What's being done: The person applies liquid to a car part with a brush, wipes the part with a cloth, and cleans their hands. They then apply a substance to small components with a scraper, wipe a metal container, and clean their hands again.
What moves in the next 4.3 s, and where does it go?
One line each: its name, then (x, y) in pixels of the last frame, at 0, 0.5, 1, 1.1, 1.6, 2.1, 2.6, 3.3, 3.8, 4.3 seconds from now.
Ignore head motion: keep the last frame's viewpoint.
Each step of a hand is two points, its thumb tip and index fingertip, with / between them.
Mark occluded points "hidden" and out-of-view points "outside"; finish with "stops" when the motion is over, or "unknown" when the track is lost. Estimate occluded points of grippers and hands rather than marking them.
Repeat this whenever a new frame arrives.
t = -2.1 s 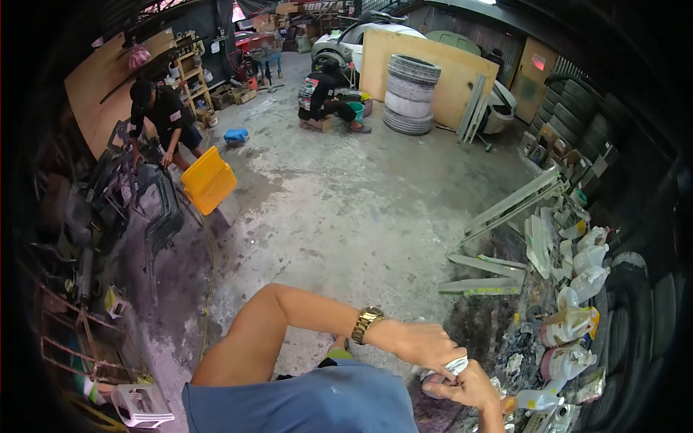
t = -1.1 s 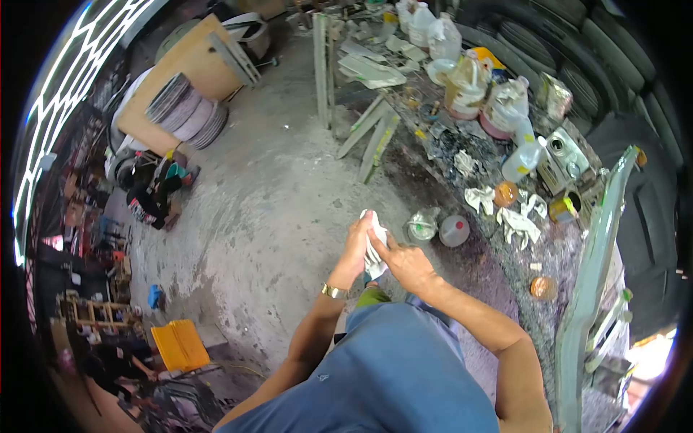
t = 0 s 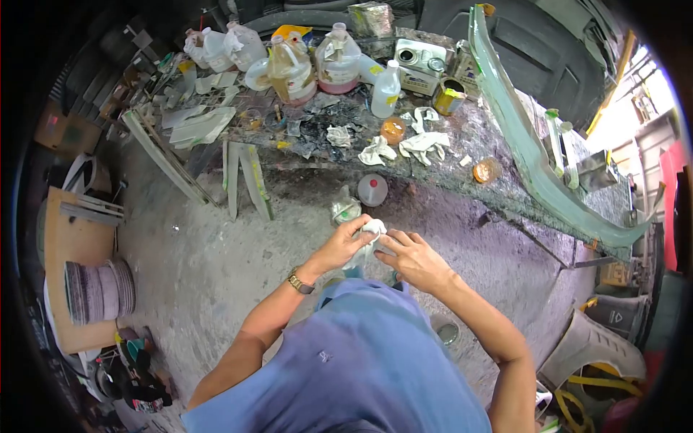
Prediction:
white wiping cloth: (370, 236) (375, 236) (379, 228) (378, 227) (380, 225) (397, 222) (355, 199) (380, 228) (387, 223) (377, 215)
left hand: (374, 228)/(379, 227) (381, 216)/(385, 219) (383, 221)/(387, 220) (384, 216)/(388, 219) (384, 213)/(390, 212) (397, 225)/(402, 216) (331, 186)/(359, 183) (387, 226)/(394, 218) (399, 220)/(396, 223) (378, 207)/(385, 199)
right hand: (394, 265)/(380, 252) (393, 261)/(392, 251) (387, 262)/(385, 255) (386, 262)/(384, 255) (388, 270)/(387, 257) (382, 262)/(382, 241) (400, 269)/(403, 256) (389, 266)/(389, 248) unknown

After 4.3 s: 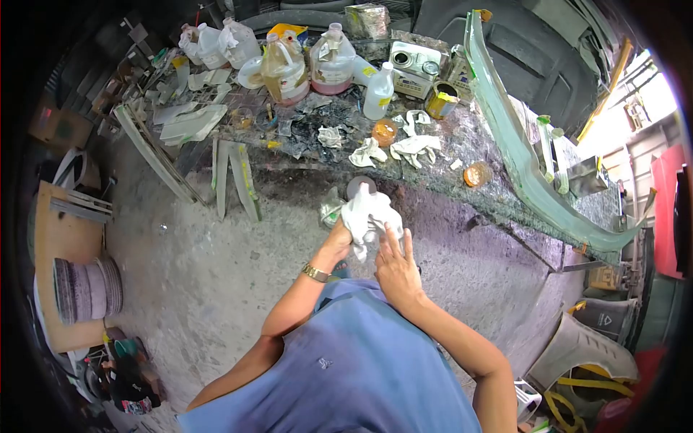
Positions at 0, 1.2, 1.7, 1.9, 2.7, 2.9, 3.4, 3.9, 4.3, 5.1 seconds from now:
white wiping cloth: (368, 216) (372, 226) (376, 221) (383, 235) (356, 209) (348, 216) (361, 226) (379, 268) (385, 264) (377, 229)
left hand: (370, 209)/(376, 201) (379, 232)/(384, 228) (384, 234)/(390, 225) (388, 236)/(396, 234) (355, 206)/(363, 200) (351, 218)/(357, 205) (365, 224)/(370, 214) (383, 265)/(390, 259) (384, 260)/(390, 258) (378, 216)/(387, 215)
right hand: (381, 267)/(385, 249) (384, 273)/(384, 262) (381, 277)/(383, 268) (377, 278)/(380, 270) (374, 274)/(372, 257) (372, 275)/(369, 258) (365, 270)/(367, 258) (371, 292)/(373, 284) (375, 290)/(373, 280) (388, 284)/(389, 263)

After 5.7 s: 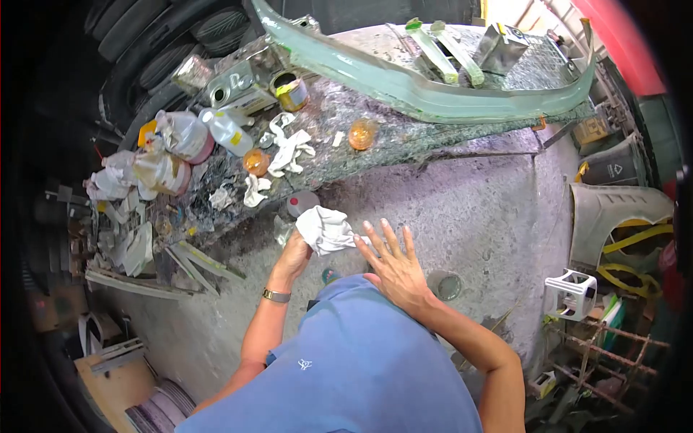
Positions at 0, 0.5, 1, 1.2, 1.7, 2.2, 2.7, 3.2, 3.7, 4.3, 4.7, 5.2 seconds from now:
white wiping cloth: (325, 229) (460, 204) (506, 196) (512, 198) (509, 175) (528, 193) (530, 187) (505, 174) (527, 178) (586, 153) (590, 86) (524, 31)
left hand: (318, 224)/(331, 214) (443, 211)/(449, 206) (482, 204)/(479, 197) (489, 207)/(487, 197) (478, 157)/(484, 164) (501, 184)/(503, 173) (500, 178)/(506, 186) (480, 146)/(487, 159) (507, 173)/(506, 179) (580, 158)/(581, 160) (547, 148)/(544, 146) (510, 203)/(505, 207)
right hand: (372, 274)/(366, 236) (444, 251)/(440, 227) (480, 234)/(479, 221) (492, 238)/(492, 225) (489, 232)/(490, 221) (470, 231)/(469, 228) (484, 224)/(486, 222) (483, 240)/(492, 210) (500, 220)/(515, 189) (567, 180)/(563, 173) (576, 94)/(575, 92) (517, 34)/(515, 28)

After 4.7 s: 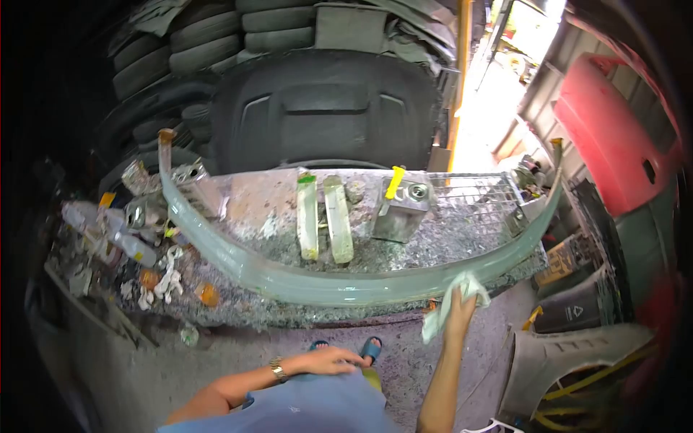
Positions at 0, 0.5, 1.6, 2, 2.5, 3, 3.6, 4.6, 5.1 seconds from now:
white wiping cloth: (455, 300) (408, 190) stops
left hand: (352, 371)/(361, 363) (325, 399)/(327, 397) (292, 388)/(301, 380) (142, 386)/(149, 370) unknown
right hand: (457, 292)/(463, 285) (410, 195)/(416, 184) (373, 381)/(374, 379) (367, 377)/(368, 378) (358, 381)/(359, 378) (381, 389)/(382, 388) (379, 384)/(381, 383) unknown

